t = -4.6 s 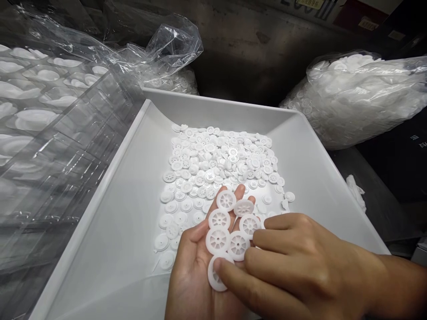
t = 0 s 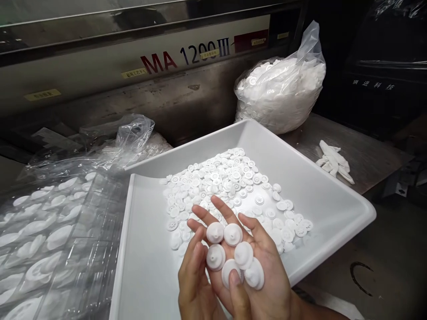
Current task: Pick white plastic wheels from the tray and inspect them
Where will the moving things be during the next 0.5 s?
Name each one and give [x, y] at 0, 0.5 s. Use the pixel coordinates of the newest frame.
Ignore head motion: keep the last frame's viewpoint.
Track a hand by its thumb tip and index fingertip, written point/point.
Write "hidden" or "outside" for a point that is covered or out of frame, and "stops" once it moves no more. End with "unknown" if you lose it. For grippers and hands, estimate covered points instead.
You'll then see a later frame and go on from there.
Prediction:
right hand: [236, 213]/[215, 200] [247, 211]/[213, 198]

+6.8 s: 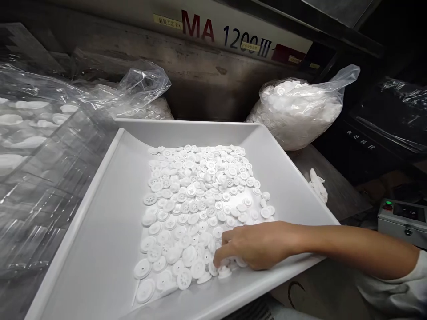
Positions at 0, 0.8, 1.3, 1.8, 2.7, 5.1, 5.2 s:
handful of white plastic wheels: [225, 260] [236, 243] [223, 223] [225, 222] [229, 225] stops
right hand: [247, 258]/[216, 271] [238, 237]/[228, 248] [244, 226]/[210, 219] [243, 205]/[226, 200] [237, 228]/[227, 212] [246, 222]/[234, 209] [246, 221]/[233, 208]

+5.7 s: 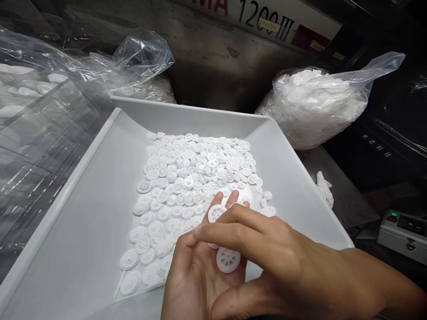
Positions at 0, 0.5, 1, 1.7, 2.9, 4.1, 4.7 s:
handful of white plastic wheels: [225, 240] [226, 233] [226, 248] [233, 255] [224, 253] [221, 248] [225, 247]
left hand: [209, 220]/[218, 199] [209, 223]/[224, 207] [211, 223]/[216, 200] [220, 224]/[228, 199] [207, 222]/[223, 197] [209, 223]/[218, 199] [214, 223]/[222, 198]
right hand: outside/[193, 237] outside/[179, 292] [228, 227]/[220, 218] [232, 262]/[225, 239] [250, 252]/[234, 248] [246, 249]/[236, 240] [247, 232]/[244, 236]

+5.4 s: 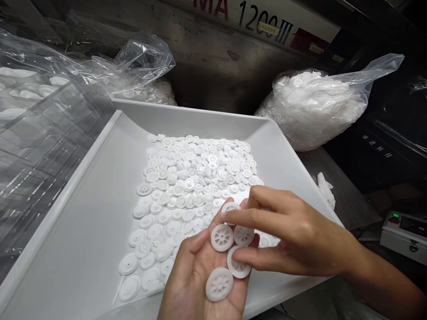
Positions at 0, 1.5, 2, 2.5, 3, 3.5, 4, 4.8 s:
handful of white plastic wheels: [232, 252] [220, 242] [220, 242] [223, 244] [221, 243] stops
left hand: [221, 230]/[229, 204] [206, 225]/[210, 200] [203, 223]/[210, 201] [204, 224]/[211, 200] [204, 227]/[213, 202] [203, 223]/[210, 199] [200, 228]/[208, 204] [200, 227]/[209, 200]
right hand: [237, 256]/[225, 226] [237, 238]/[229, 213] [238, 237]/[230, 208] [239, 244]/[230, 213] [242, 262]/[245, 264] [251, 260]/[248, 259] [259, 272]/[255, 271] [262, 291]/[275, 297]

